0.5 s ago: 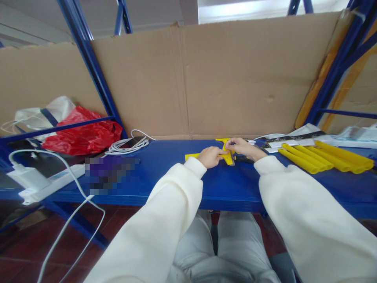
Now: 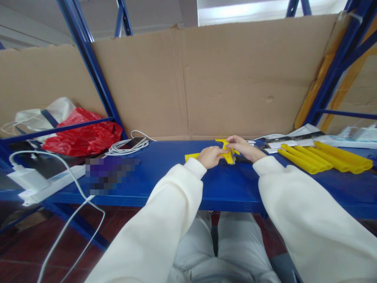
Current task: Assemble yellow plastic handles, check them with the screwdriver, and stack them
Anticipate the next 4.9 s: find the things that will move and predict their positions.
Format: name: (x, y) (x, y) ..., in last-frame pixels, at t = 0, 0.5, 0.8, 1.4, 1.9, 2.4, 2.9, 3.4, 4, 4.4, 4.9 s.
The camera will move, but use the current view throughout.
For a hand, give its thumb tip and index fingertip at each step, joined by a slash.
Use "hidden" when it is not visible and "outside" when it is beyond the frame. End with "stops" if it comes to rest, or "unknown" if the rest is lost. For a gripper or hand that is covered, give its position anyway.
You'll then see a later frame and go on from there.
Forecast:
yellow plastic T-shaped scraper handle: (223, 156) (221, 151) (220, 149) (221, 149) (217, 148) (217, 149) (217, 149) (217, 148) (214, 145) (209, 141) (211, 147)
left hand: (222, 156)/(228, 152) (219, 153)/(224, 148) (219, 152)/(223, 142) (215, 153)/(219, 144) (215, 151)/(219, 145) (216, 152)/(220, 145) (216, 152)/(220, 145) (216, 152)/(220, 145) (216, 145)/(218, 143) (215, 139)/(215, 141) (217, 148)/(218, 148)
right hand: (225, 146)/(227, 142) (222, 146)/(224, 145) (221, 149)/(225, 148) (218, 145)/(222, 147) (256, 147)/(253, 147) (258, 150)/(253, 148) (256, 149)/(253, 149) (254, 149)/(252, 150) (253, 143)/(249, 146) (227, 136)/(229, 138) (220, 143)/(225, 146)

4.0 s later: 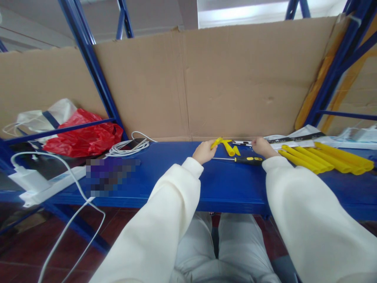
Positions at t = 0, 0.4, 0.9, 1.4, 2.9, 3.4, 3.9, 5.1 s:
yellow plastic T-shaped scraper handle: (214, 145) (209, 142) (211, 148) (211, 149) (209, 153) (205, 153) (199, 155) (197, 157)
black and yellow screwdriver: (238, 160) (238, 160) (238, 160) (238, 160) (238, 160) (238, 160) (238, 157) (250, 131)
left hand: (216, 146)/(218, 144) (215, 140)/(215, 142) (217, 149)/(218, 148) (217, 149)/(217, 149) (219, 147)/(219, 146) (212, 144)/(210, 142) (203, 146)/(202, 143) (204, 151)/(204, 148)
right hand: (253, 144)/(249, 146) (227, 137)/(229, 138) (220, 144)/(225, 146) (219, 146)/(223, 148) (219, 143)/(223, 139) (223, 147)/(228, 146) (243, 162)/(247, 156) (266, 112)/(270, 120)

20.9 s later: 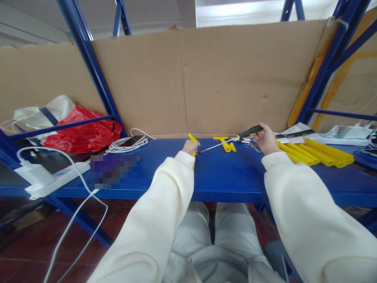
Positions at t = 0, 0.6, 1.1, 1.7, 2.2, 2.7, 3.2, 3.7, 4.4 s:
yellow plastic T-shaped scraper handle: (194, 152) (195, 152) (195, 152) (195, 153) (195, 153) (195, 153) (197, 152) (198, 151) (214, 142)
black and yellow screwdriver: (239, 136) (221, 151) (218, 152) stops
right hand: (256, 120)/(263, 130) (236, 147)/(236, 151) (234, 148)/(238, 153) (253, 145)/(247, 143) (251, 149)/(245, 148) (249, 149)/(247, 151) (248, 151)/(246, 153) (244, 136)/(241, 137) (221, 143)/(224, 144)

